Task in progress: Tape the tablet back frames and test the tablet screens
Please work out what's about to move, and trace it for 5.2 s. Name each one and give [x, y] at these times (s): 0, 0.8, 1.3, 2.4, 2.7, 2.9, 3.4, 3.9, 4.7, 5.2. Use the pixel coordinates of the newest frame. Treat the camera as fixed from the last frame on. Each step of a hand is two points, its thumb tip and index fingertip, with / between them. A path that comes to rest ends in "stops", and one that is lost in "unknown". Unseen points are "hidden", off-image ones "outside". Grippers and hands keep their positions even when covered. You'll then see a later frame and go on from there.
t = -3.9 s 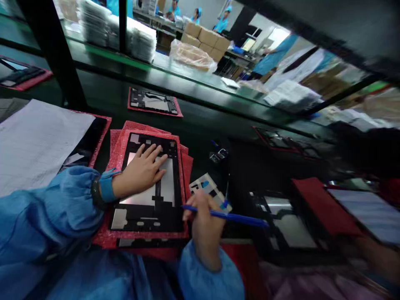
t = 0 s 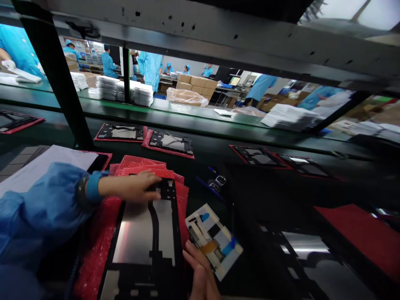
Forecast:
orange flex test cable: [209, 247] [210, 246] [196, 227] [176, 230] [178, 238] [173, 240] [171, 240] [170, 240] [174, 234] [177, 235]
left hand: [159, 194]/[163, 179] [171, 230]/[174, 230] [170, 229]/[171, 230] [170, 229]/[168, 235] [169, 227]/[169, 232] [169, 226]/[168, 233] [169, 226]/[168, 233] [167, 230]/[169, 237] [168, 231]/[174, 222] unknown

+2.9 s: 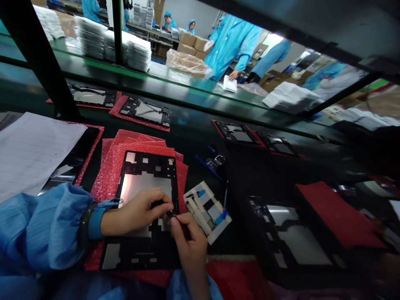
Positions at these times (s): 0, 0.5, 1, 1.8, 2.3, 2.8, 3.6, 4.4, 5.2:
tablet screen panel: [143, 209] [143, 209] [143, 209] [143, 209] [143, 207] [144, 220] hidden [139, 183] [142, 179]
orange flex test cable: [174, 217] [173, 217] [172, 218] [179, 215] [185, 218] [185, 218] hidden hidden hidden
left hand: [172, 205]/[170, 211] [172, 205]/[170, 211] [170, 208]/[171, 214] [171, 210]/[177, 201] unknown
right hand: [174, 219]/[172, 225] [173, 219]/[171, 225] [172, 219]/[169, 225] [175, 222]/[177, 211] [138, 263]/[132, 248] outside/[137, 248] unknown

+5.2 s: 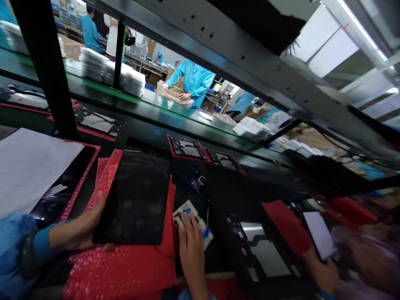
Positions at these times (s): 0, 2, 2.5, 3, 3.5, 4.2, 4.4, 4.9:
tablet screen panel: [136, 197] [142, 191] [142, 192] [144, 190] [144, 190] [135, 188] [136, 189] [142, 194]
clear protective film: [136, 197] [141, 191] [141, 192] [143, 191] [143, 191] [133, 189] [134, 193] [168, 177]
left hand: [109, 192]/[129, 218] [109, 199]/[118, 242] [109, 198]/[132, 231] [111, 198]/[137, 218] [106, 195]/[136, 222] [102, 190]/[136, 205] [106, 197]/[136, 215] [106, 197]/[130, 233]

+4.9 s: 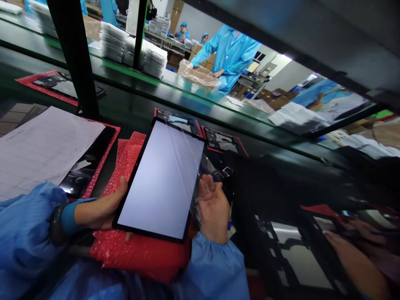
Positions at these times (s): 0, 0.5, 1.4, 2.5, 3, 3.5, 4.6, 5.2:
tablet screen panel: [162, 179] [164, 181] [165, 183] [172, 179] [172, 180] [177, 174] [176, 176] [171, 182]
clear protective film: [191, 165] [192, 167] [192, 169] [199, 169] [197, 170] [202, 166] [194, 170] [184, 177]
left hand: [127, 177]/[150, 216] [139, 191]/[144, 222] [134, 180]/[151, 210] [137, 180]/[152, 210] [136, 179]/[146, 215] [134, 180]/[152, 205] [137, 186]/[147, 220] [146, 197]/[145, 216]
right hand: [218, 180]/[214, 181] [207, 181]/[210, 181] [207, 184]/[206, 184] [216, 188]/[212, 185] [214, 186]/[211, 183] [214, 190]/[215, 185] [231, 191]/[216, 186] [246, 197]/[224, 188]

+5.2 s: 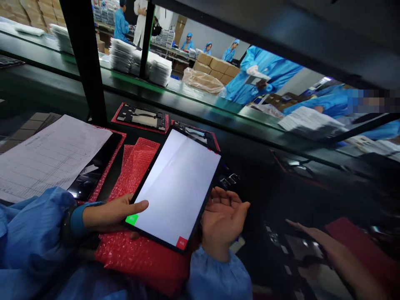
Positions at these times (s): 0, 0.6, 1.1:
clear protective film: [188, 183] [175, 200] [170, 206]
left hand: [149, 202]/[148, 222] [147, 234]/[144, 232] [147, 227]/[137, 235]
right hand: [252, 205]/[229, 195] [160, 239]/[155, 242] [136, 261]/[133, 285]

